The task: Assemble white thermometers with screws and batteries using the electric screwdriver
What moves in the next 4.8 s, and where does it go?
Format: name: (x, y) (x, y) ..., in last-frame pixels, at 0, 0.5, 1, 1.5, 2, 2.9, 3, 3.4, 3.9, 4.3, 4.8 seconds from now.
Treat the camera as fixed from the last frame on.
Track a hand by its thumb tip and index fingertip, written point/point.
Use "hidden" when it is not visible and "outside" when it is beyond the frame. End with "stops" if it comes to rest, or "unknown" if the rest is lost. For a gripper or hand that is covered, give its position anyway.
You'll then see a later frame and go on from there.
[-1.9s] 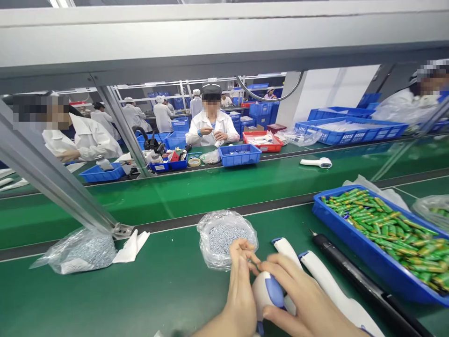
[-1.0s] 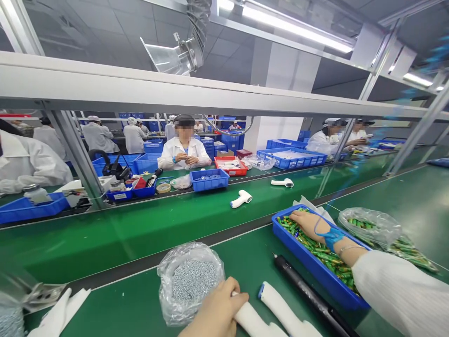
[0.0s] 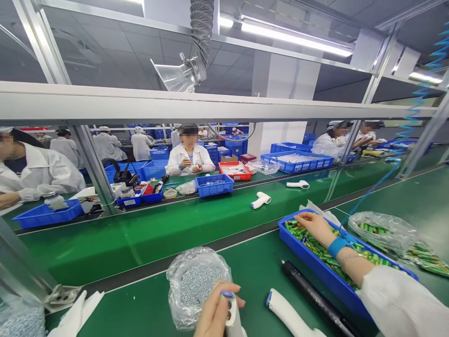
white thermometer with blue battery cover: (233, 318) (218, 330) outside outside outside outside outside outside outside outside outside
pair of green batteries: (297, 223) (257, 266) outside outside outside (230, 325) (230, 330) hidden hidden hidden hidden
left hand: (226, 294)/(239, 289) (219, 278)/(236, 298) outside outside (250, 334)/outside (206, 299)/(229, 303) (209, 304)/(229, 301) (214, 321)/(235, 310) (214, 320)/(223, 291) (219, 332)/(214, 293) outside/(219, 303)
right hand: (291, 211)/(292, 214) (260, 262)/(252, 256) outside outside outside (238, 311)/(225, 282) (237, 314)/(226, 282) (237, 317)/(222, 300) (232, 329)/(219, 297) (232, 310)/(222, 298) outside/(220, 307)

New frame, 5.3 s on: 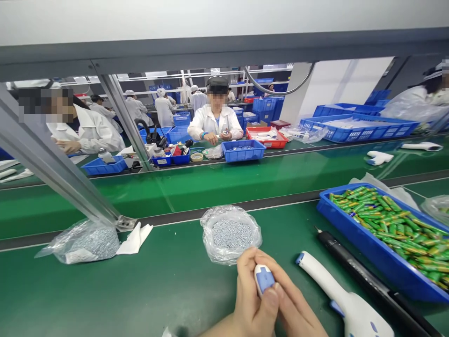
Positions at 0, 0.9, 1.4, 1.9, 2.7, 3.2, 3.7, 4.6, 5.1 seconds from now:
white thermometer with blue battery cover: (265, 283) (356, 160) stops
white thermometer with blue battery cover: (342, 300) (326, 285) (296, 264) (277, 256) (282, 265) (284, 269) (287, 274) (295, 293) (278, 286)
pair of green batteries: hidden hidden hidden (363, 189) (280, 232) (282, 237) (279, 247) hidden hidden
left hand: (269, 292)/(255, 252) (294, 280)/(318, 260) (309, 271)/(300, 240) (265, 223)/(272, 230) (265, 231)/(260, 221) (266, 236)/(259, 223) (263, 237)/(261, 225) (263, 248)/(266, 234) (251, 237)/(250, 221)
right hand: (273, 282)/(254, 259) (372, 185)/(373, 184) (365, 190)/(371, 188) (342, 187)/(341, 184) (277, 236)/(268, 221) (281, 239)/(270, 221) (291, 231)/(272, 220) (290, 265)/(265, 236) (269, 248)/(262, 237)

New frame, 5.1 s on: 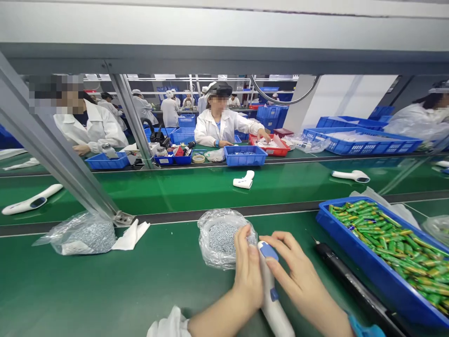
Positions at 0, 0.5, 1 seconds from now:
white thermometer with blue battery cover: (271, 292) (282, 176) (282, 176)
left hand: (248, 242)/(248, 226) (229, 229)/(229, 230) (228, 231)/(230, 232)
right hand: (265, 254)/(259, 242) (295, 208)/(298, 204) (348, 271)/(339, 262)

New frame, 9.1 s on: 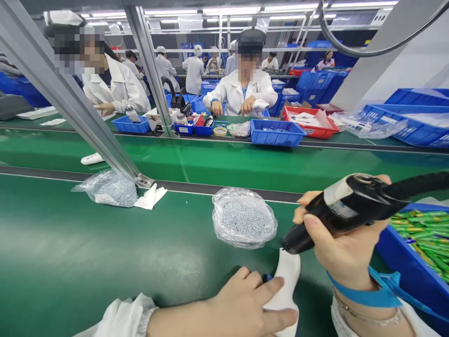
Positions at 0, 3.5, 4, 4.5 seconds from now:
white thermometer with blue battery cover: (284, 295) (336, 296) stops
black electric screwdriver: (340, 211) hidden hidden (392, 262)
left hand: outside/(296, 311) (239, 231)/(240, 230) (244, 215)/(247, 217) (258, 245)/(265, 246)

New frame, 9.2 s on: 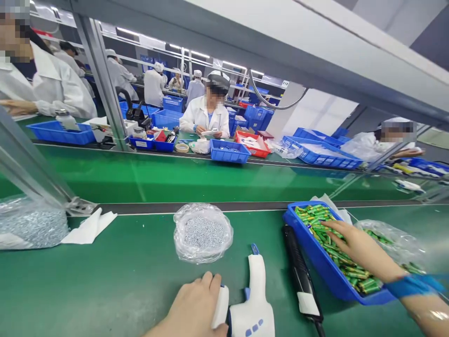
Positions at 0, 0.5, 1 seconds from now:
white thermometer with blue battery cover: (221, 309) (198, 275) (201, 283)
left hand: (217, 321)/(219, 275) (209, 275)/(203, 238) (214, 277)/(215, 271)
right hand: (325, 234)/(316, 228) (320, 214)/(317, 220) (303, 220)/(301, 220)

